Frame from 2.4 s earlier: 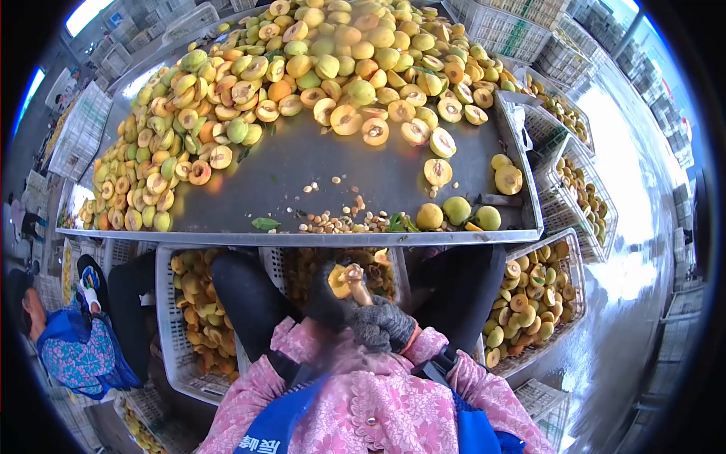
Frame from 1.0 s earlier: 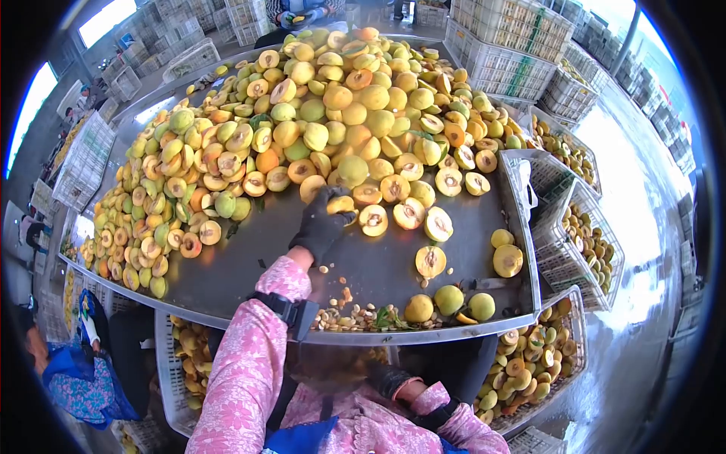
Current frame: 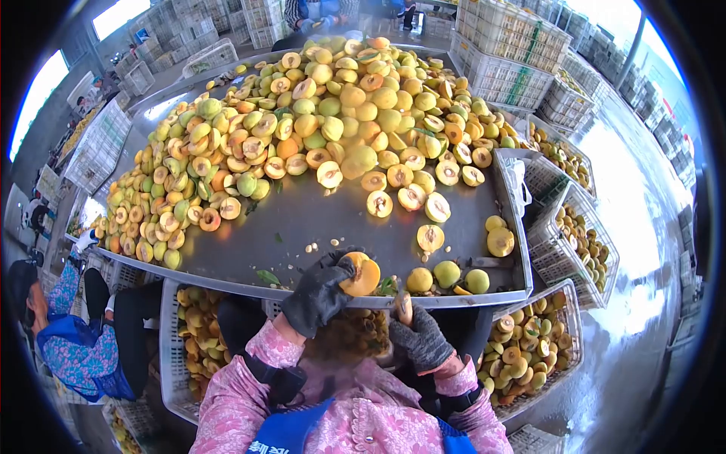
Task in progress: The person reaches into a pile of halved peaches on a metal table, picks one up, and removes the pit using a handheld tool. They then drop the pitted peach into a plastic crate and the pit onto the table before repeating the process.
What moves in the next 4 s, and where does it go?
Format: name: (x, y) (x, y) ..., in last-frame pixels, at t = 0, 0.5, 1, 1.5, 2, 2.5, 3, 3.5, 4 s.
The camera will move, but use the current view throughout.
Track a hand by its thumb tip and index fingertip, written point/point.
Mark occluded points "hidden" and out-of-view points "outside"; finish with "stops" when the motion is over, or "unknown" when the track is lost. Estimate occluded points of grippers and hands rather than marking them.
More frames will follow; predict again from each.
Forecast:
wooden-handled pitting tool: (404, 309) (406, 298) (396, 300) (392, 303) (391, 310) (370, 329) (366, 329) (358, 339) (353, 339)
yellow peach half: (360, 275) (378, 306) (360, 311) (363, 318) (350, 315) (347, 319) (351, 325) (346, 326) (341, 325)
left hand: (355, 280)/(359, 264) (375, 301)/(382, 283) (377, 323)/(376, 286) (375, 331)/(372, 293) (373, 329)/(372, 296) (364, 324)/(364, 290) (358, 319)/(361, 299) (339, 310)/(361, 300) (341, 309)/(351, 299)
right hand: (389, 327)/(388, 313) (385, 318)/(396, 295) (378, 323)/(387, 299) (372, 326)/(383, 298) (383, 332)/(386, 309) (371, 356)/(374, 322) (361, 350)/(357, 317) (351, 359)/(347, 346) (346, 357)/(349, 341)

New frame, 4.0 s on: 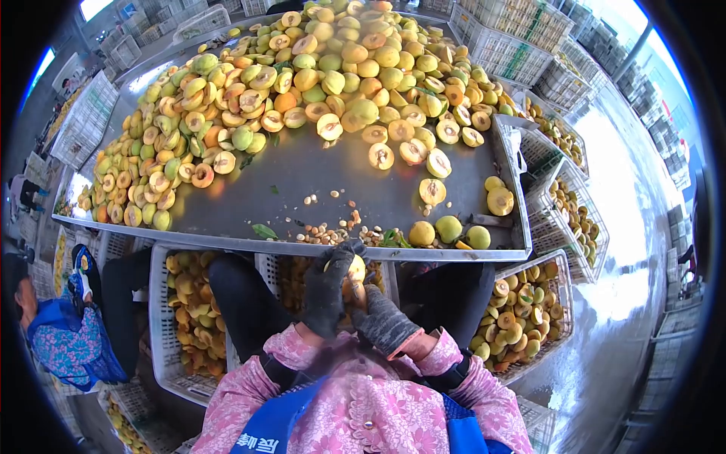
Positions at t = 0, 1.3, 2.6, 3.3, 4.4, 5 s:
wooden-handled pitting tool: (357, 293) (348, 300) hidden hidden (376, 255) (344, 287)
yellow peach half: (352, 270) (347, 282) (228, 277) hidden hidden hidden
yellow peach half: (329, 126) (329, 126) (329, 126) (330, 125) (345, 267) (337, 275)
left hand: (348, 256)/(358, 247) (346, 270)/(357, 269) (217, 266)/(230, 249) (322, 124)/(309, 114) (352, 268)/(351, 238) (335, 263)/(344, 248)
right hand: (350, 312)/(353, 296) (339, 326)/(332, 313) (349, 320)/(347, 305) (365, 319)/(362, 308) (358, 275)/(371, 263) (336, 306)/(342, 288)

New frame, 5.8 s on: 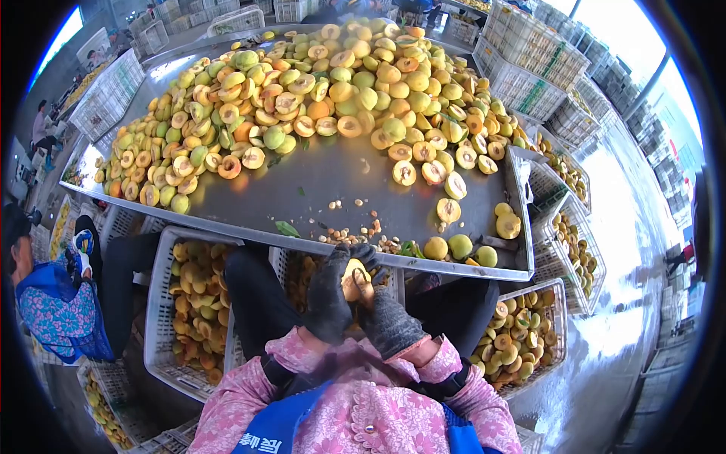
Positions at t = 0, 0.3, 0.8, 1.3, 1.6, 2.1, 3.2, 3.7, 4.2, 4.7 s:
wooden-handled pitting tool: (364, 286) (359, 292) (356, 303) (348, 310) (354, 311) (365, 312) (414, 253) (379, 271) (381, 280) (372, 280)
yellow peach half: (404, 173) (404, 173) (404, 173) (404, 173) (404, 173) (404, 173) (395, 249) (371, 267) (364, 269) (363, 273)
left hand: (354, 271)/(357, 255) (350, 277)/(352, 265) (353, 284)/(359, 270) (344, 271)/(363, 275) (345, 278)/(350, 267) (218, 233)/(215, 225) (394, 255)/(399, 238) (377, 265)/(382, 246) (373, 264)/(378, 245) (360, 264)/(366, 253)
right hand: (353, 307)/(350, 279) (355, 314)/(351, 292) (350, 326)/(356, 311) (348, 327)/(337, 322) (357, 333)/(345, 326) (361, 327)/(367, 317) (394, 263)/(401, 257) (367, 286)/(373, 272) (375, 303)/(377, 279) (357, 289)/(358, 265)

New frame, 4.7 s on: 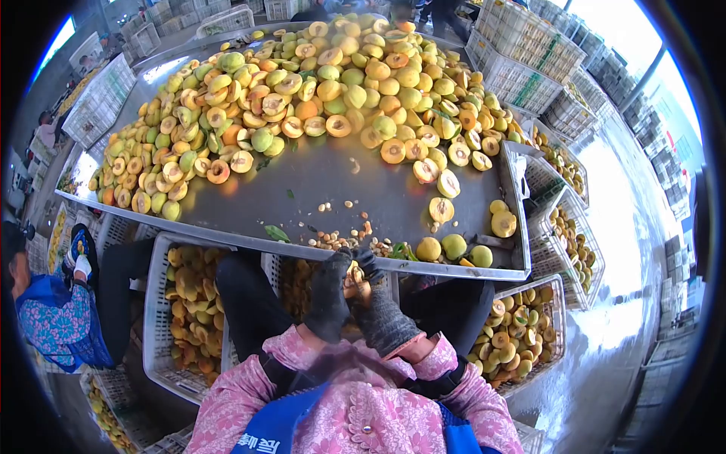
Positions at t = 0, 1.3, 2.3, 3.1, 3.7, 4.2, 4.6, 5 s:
wooden-handled pitting tool: (362, 285) (347, 292) (344, 304) (343, 311) (341, 311) (339, 311) (339, 311) (362, 299)
yellow peach half: (353, 278) (342, 275) (343, 287) (343, 295) (342, 296) (339, 295) (343, 291) (320, 282)
left hand: (349, 269)/(356, 257) (333, 267)/(343, 261) (347, 281)/(351, 274) (342, 280)/(350, 282) (341, 282)/(348, 284) (340, 282)/(347, 283) (341, 280)/(351, 282) (338, 287)/(326, 261)
right hand: (347, 294)/(347, 270) (335, 305)/(338, 301) (338, 323)/(344, 311) (332, 332)/(334, 320) (333, 330)/(338, 323) (334, 338)/(330, 329) (342, 335)/(326, 327) (353, 318)/(351, 310)

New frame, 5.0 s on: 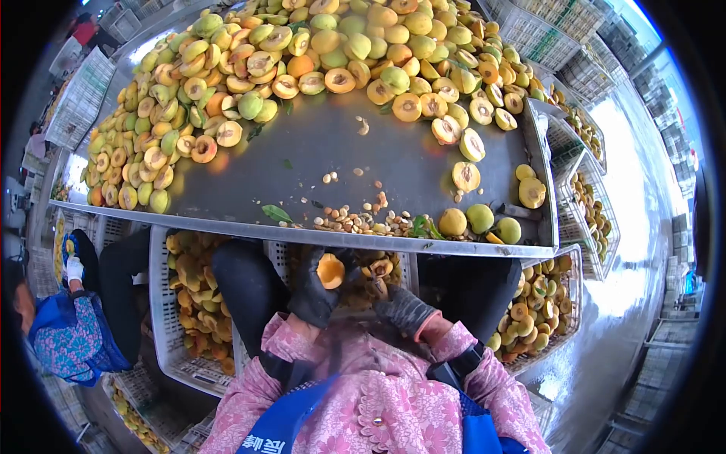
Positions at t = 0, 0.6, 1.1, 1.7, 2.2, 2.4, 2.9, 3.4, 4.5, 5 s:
wooden-handled pitting tool: (380, 286) hidden hidden (411, 273) (400, 263) (396, 264) (381, 265) (381, 279) (361, 289) (352, 295)
yellow peach half: (407, 107) (407, 107) (416, 102) (367, 184) (377, 250) (376, 256) (373, 256) (365, 269) (349, 272) (348, 271)
left hand: (352, 274)/(335, 245) (243, 187)/(236, 169) (421, 109)/(419, 93) (367, 155)/(392, 152) (377, 232)/(392, 211) (378, 243)/(393, 218) (371, 249)/(373, 228) (372, 266)/(371, 238) (355, 269)/(358, 254) (334, 250)/(355, 250)
right hand: (371, 310)/(368, 298) (381, 312)/(380, 297) (381, 302)/(379, 295) (411, 296)/(403, 281) (392, 289)/(397, 269) (384, 290)/(389, 267) (370, 285)/(368, 259) (379, 304)/(370, 285) (358, 314)/(360, 297) (349, 321)/(346, 313)

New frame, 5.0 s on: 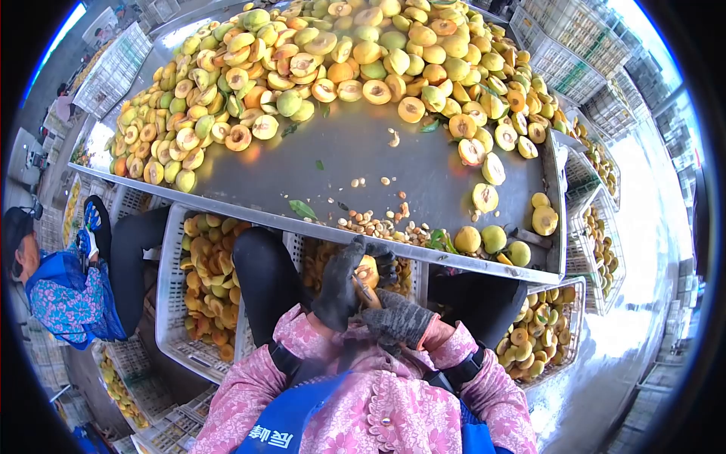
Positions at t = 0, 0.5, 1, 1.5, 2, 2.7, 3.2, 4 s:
wooden-handled pitting tool: (368, 294) (368, 293) hidden hidden hidden (400, 288) (397, 288) (384, 293)
yellow peach half: (365, 272) (364, 278) (214, 267) hidden hidden hidden hidden hidden
yellow peach half: (485, 197) (485, 197) (485, 197) (485, 197) (473, 197) (372, 267) (383, 276) (377, 281)
left hand: (355, 250)/(374, 253) (367, 271)/(362, 256) (210, 252)/(212, 236) (464, 193)/(463, 183) (485, 191)/(488, 190) (379, 254)/(395, 239) (380, 269)/(389, 249) (385, 283)/(388, 266)
right hand: (362, 317)/(359, 310) (372, 312)/(375, 296) (385, 314)/(385, 305) (400, 313)/(399, 306) (397, 318)/(395, 310) (401, 319)/(404, 304) (387, 320)/(382, 293) (381, 319)/(384, 302)

